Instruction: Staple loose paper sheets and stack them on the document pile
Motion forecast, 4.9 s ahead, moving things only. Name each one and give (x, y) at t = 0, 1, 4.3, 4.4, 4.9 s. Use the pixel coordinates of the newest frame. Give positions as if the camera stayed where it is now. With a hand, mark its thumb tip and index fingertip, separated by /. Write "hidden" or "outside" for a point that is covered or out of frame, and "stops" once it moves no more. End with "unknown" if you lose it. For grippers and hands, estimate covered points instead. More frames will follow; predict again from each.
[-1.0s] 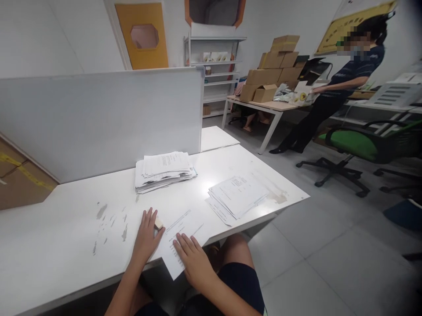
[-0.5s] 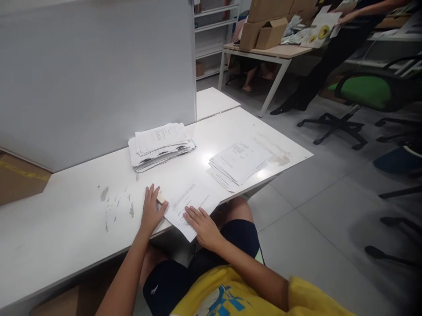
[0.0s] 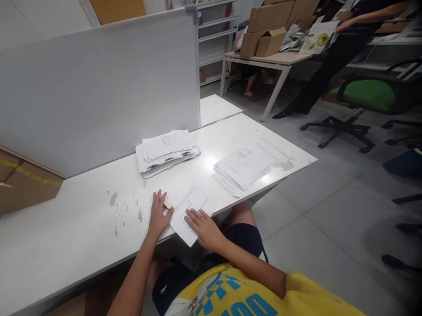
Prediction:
white printed paper sheets: (193, 212) (188, 211) hidden (190, 199) (179, 207)
right hand: (202, 235)/(185, 218) (185, 243)/(170, 225) unknown

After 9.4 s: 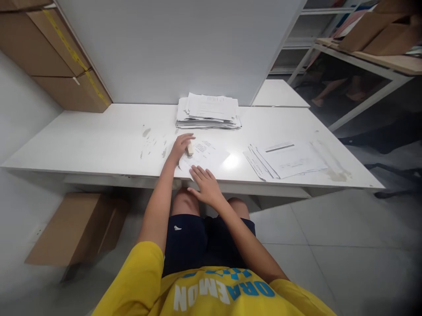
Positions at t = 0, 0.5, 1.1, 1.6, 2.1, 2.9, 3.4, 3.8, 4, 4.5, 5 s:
white printed paper sheets: (204, 158) (212, 164) (212, 165) (222, 173) (275, 74) (211, 108) stops
white paper sheets with dark stripe: (291, 158) (291, 158) (291, 158) (291, 158) (291, 158) (291, 158) (287, 156) (234, 168) (213, 166) (214, 168) (212, 164)
left hand: (190, 141)/(195, 141) (184, 140)/(189, 140) (198, 154)/(204, 150) (197, 157)/(199, 142) (195, 158)/(199, 145) unknown
right hand: (190, 188)/(189, 171) (194, 183)/(190, 167) (194, 183)/(191, 165) (210, 183)/(201, 174) (248, 107)/(248, 89) (197, 147)/(200, 130) (279, 172)/(291, 164) (231, 185)/(230, 172) (212, 186)/(210, 173) (213, 186)/(210, 173) (207, 186)/(206, 171)

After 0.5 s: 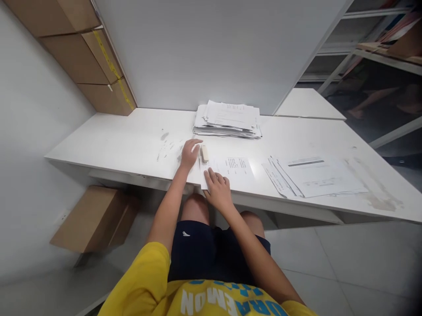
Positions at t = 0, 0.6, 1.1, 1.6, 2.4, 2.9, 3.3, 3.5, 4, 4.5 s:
white printed paper sheets: (228, 170) (228, 172) (238, 181) (310, 81) (231, 113) stops
white paper sheets with dark stripe: (318, 175) (318, 175) (318, 175) (318, 175) (318, 175) (315, 170) (251, 177) (229, 173) (230, 175) (228, 170)
left hand: (200, 144)/(205, 144) (213, 159)/(220, 155) (212, 162)/(215, 147) (210, 162)/(215, 150) unknown
right hand: (207, 188)/(204, 171) (207, 187)/(205, 169) (224, 189)/(215, 180) (273, 114)/(275, 95) (214, 152)/(218, 135) (304, 188)/(319, 179) (246, 195)/(246, 181) (226, 194)/(225, 179) (226, 194)/(224, 179) (221, 193)/(220, 177)

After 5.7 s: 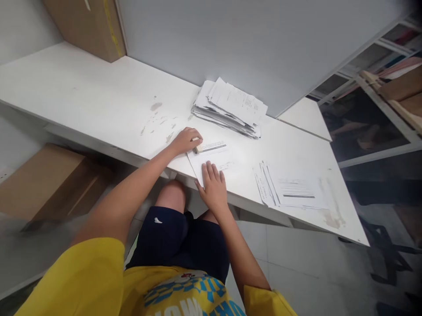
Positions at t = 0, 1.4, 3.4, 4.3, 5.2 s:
small cream stapler: (197, 145) (192, 136) (184, 138) (188, 141) (188, 137)
white paper sheets with dark stripe: (212, 160) (218, 148) (280, 153) (243, 92) (246, 95)
white paper sheets with dark stripe: (299, 189) (299, 189) (299, 189) (299, 189) (289, 180)
left hand: (201, 141)/(202, 142) (199, 133)/(200, 127) (190, 127)/(193, 121) (189, 133)/(195, 131) (193, 125)/(196, 126)
right hand: (196, 180)/(202, 165) (193, 153)/(191, 145) (265, 176)/(266, 153) (232, 112)/(230, 97) (273, 193)/(275, 182)

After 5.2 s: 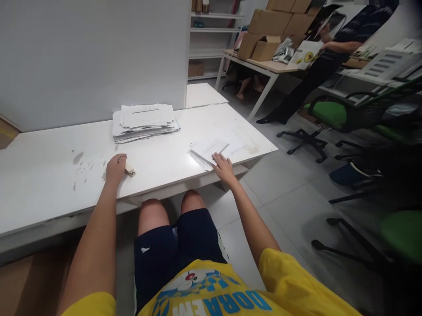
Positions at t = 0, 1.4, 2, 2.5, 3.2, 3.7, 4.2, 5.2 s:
white paper sheets with dark stripe: (212, 150) (152, 177) (158, 178) stops
left hand: (125, 158)/(129, 157) (117, 161)/(124, 157) (142, 170)/(141, 161) (141, 168)/(128, 151) (140, 170)/(135, 156) (141, 171)/(136, 158) (142, 170)/(136, 158) (131, 162)/(138, 158)
right hand: (214, 164)/(211, 156) (160, 198)/(151, 189) (161, 199)/(149, 185) (163, 199)/(150, 182) (156, 198)/(146, 182) (153, 195)/(147, 185) stops

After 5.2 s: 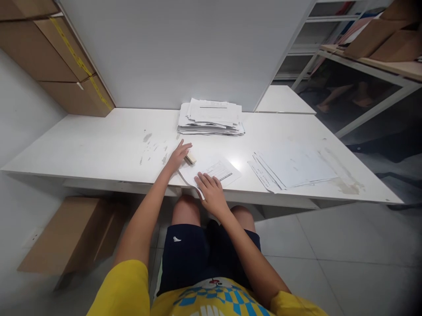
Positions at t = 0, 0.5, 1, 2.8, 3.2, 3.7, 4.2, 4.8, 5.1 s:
small cream stapler: (189, 158) (187, 158) (182, 158) (191, 162) (190, 160) (188, 153) (188, 149) (189, 150) (190, 153)
white paper sheets with dark stripe: (211, 173) (207, 169) (202, 166) (299, 63) (213, 115) (218, 105) stops
left hand: (189, 149)/(194, 147) (186, 150)/(191, 146) (187, 151)/(190, 148) (190, 153)/(191, 153) (187, 150)/(186, 152) (185, 145)/(185, 145) (182, 143)/(182, 142) (182, 145)/(182, 140) (185, 148)/(185, 149)
right hand: (200, 191)/(195, 177) (186, 179)/(188, 164) (181, 182)/(184, 164) (310, 105)/(316, 74) (204, 113)/(209, 112) (232, 242)/(239, 229) (230, 205)/(228, 202) (223, 226)/(218, 219) (270, 175)/(283, 163)

